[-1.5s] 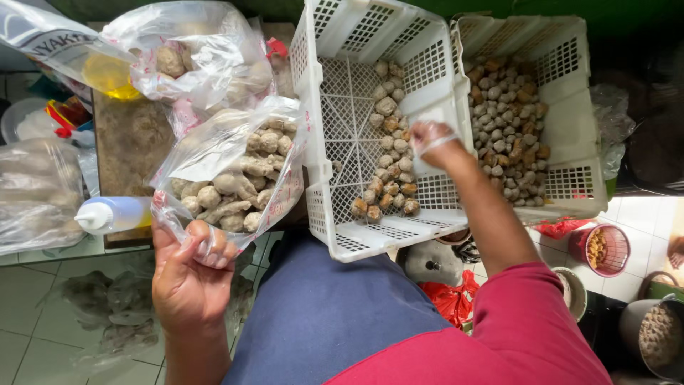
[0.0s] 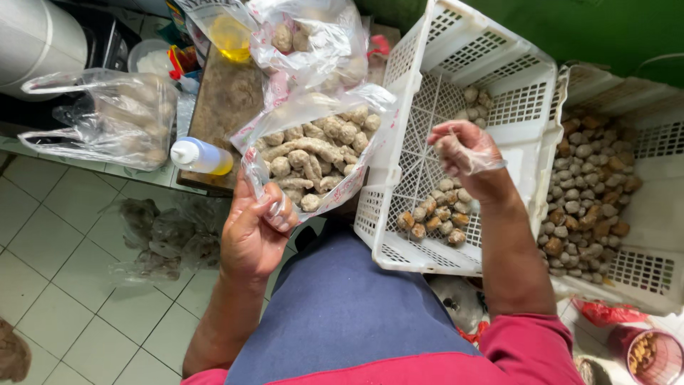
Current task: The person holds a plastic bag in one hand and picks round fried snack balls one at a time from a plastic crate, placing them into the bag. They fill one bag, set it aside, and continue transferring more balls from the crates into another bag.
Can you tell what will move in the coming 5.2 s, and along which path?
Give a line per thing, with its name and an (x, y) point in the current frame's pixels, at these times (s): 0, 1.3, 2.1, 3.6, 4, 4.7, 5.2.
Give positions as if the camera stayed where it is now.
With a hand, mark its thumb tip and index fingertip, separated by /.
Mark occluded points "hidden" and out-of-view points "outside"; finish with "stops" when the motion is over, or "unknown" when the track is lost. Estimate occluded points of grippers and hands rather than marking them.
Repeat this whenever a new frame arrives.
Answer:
right hand: (443, 141)/(437, 134) (342, 194)/(331, 161) (453, 177)/(451, 173) (447, 184)/(451, 181) (444, 167)/(446, 158) (402, 162)/(403, 155) (428, 124)/(423, 109)

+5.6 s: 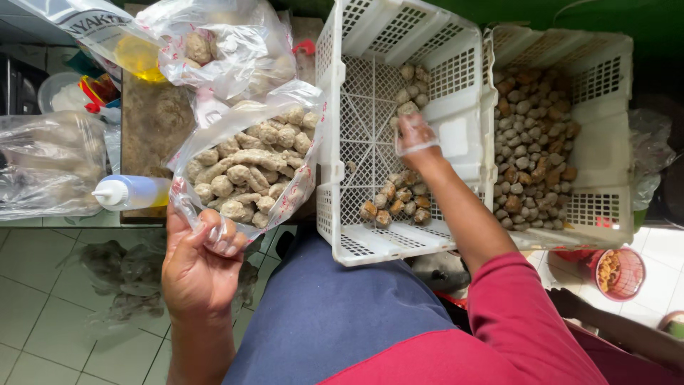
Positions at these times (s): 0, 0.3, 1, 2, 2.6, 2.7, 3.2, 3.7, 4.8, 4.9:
pale round snack ball: (406, 110) (381, 141) hidden hidden hidden hidden hidden hidden hidden hidden
right hand: (399, 139)/(395, 128) (379, 141)/(378, 131) (396, 84)/(397, 77) (400, 54)/(403, 46) (348, 115)/(339, 106) (304, 175)/(286, 154) (408, 86)/(410, 78) (383, 87)/(385, 78) (373, 76)/(368, 73) (346, 109)/(339, 109)

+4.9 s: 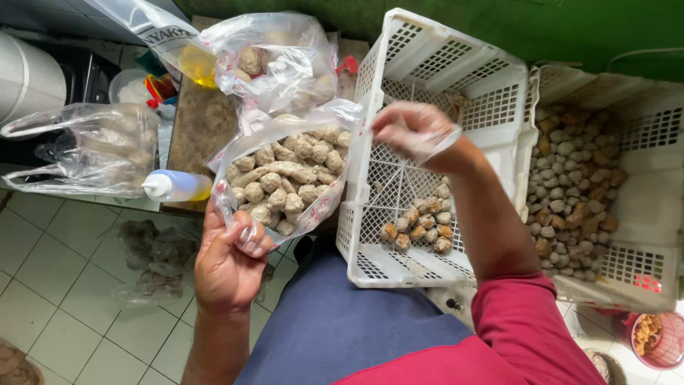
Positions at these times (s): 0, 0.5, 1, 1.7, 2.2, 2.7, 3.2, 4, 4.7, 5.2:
pale round snack ball: hidden (442, 141) (425, 146) hidden hidden hidden hidden hidden hidden hidden
right hand: (381, 133)/(374, 132) (470, 124)/(469, 125) (432, 155)/(431, 138) (369, 148)/(365, 141) (437, 119)/(433, 107) (362, 177)/(342, 156) (444, 159)/(452, 150) (441, 137)/(439, 132) (454, 116)/(456, 110) (399, 149)/(395, 138)

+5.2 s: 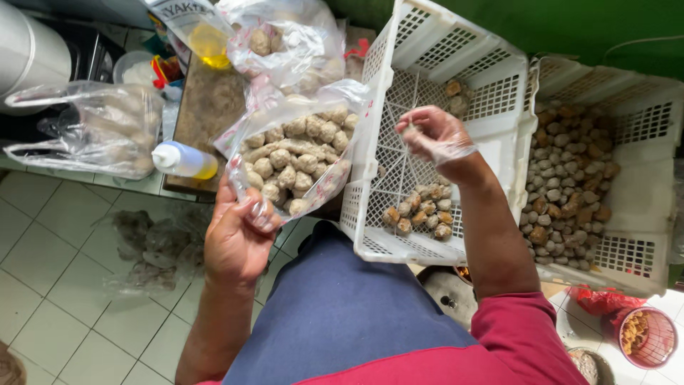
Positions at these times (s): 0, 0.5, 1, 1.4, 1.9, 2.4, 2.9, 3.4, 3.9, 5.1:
left hand: (245, 202)/(237, 161) (244, 211)/(237, 169) (248, 203)/(238, 159) (250, 200)/(239, 161) (241, 213)/(233, 169) (243, 212)/(234, 169) (243, 210)/(236, 166) (241, 213)/(234, 170) (238, 212)/(231, 175) (246, 206)/(236, 163)
right hand: (406, 131)/(403, 121) (473, 150)/(470, 147) (437, 162)/(436, 151) (360, 188)/(343, 153) (469, 174)/(471, 163) (443, 182)/(437, 179) (439, 177)/(439, 172) (466, 172)/(464, 171) (455, 189)/(459, 185) (430, 156)/(428, 148)

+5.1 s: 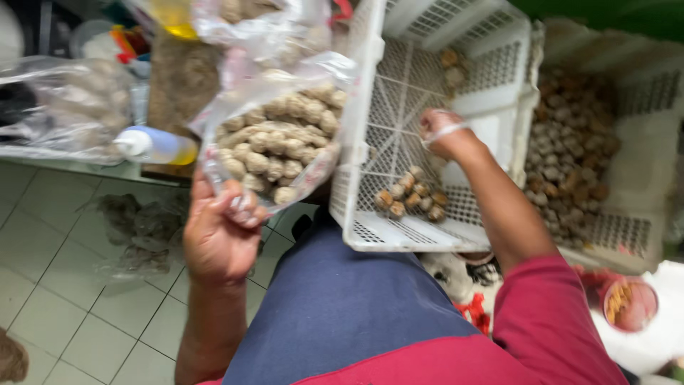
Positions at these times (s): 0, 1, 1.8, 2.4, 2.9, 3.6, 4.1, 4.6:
pale snack ball with an orange fried patch: hidden (416, 141) (280, 160) stops
right hand: (426, 131)/(424, 123) (400, 154)/(400, 146) (355, 61)/(354, 48) (426, 28)/(427, 35) (442, 72)/(439, 58) (372, 75)/(368, 67) (445, 78)/(444, 66) (397, 97)/(399, 85)

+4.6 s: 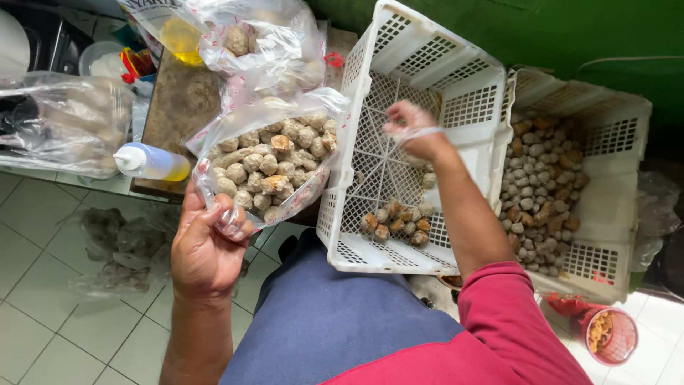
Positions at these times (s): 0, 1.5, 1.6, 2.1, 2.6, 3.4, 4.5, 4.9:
oblong golden fried snack piece: hidden hidden hidden (436, 141) (239, 175) (264, 185) (222, 172) (223, 172)
right hand: (384, 129)/(386, 118) (454, 118)/(453, 100) (452, 141)/(445, 124) (425, 141)/(425, 129) (373, 160)/(370, 149) (320, 199)/(312, 164) (399, 213)/(401, 200) (367, 175)/(369, 144)

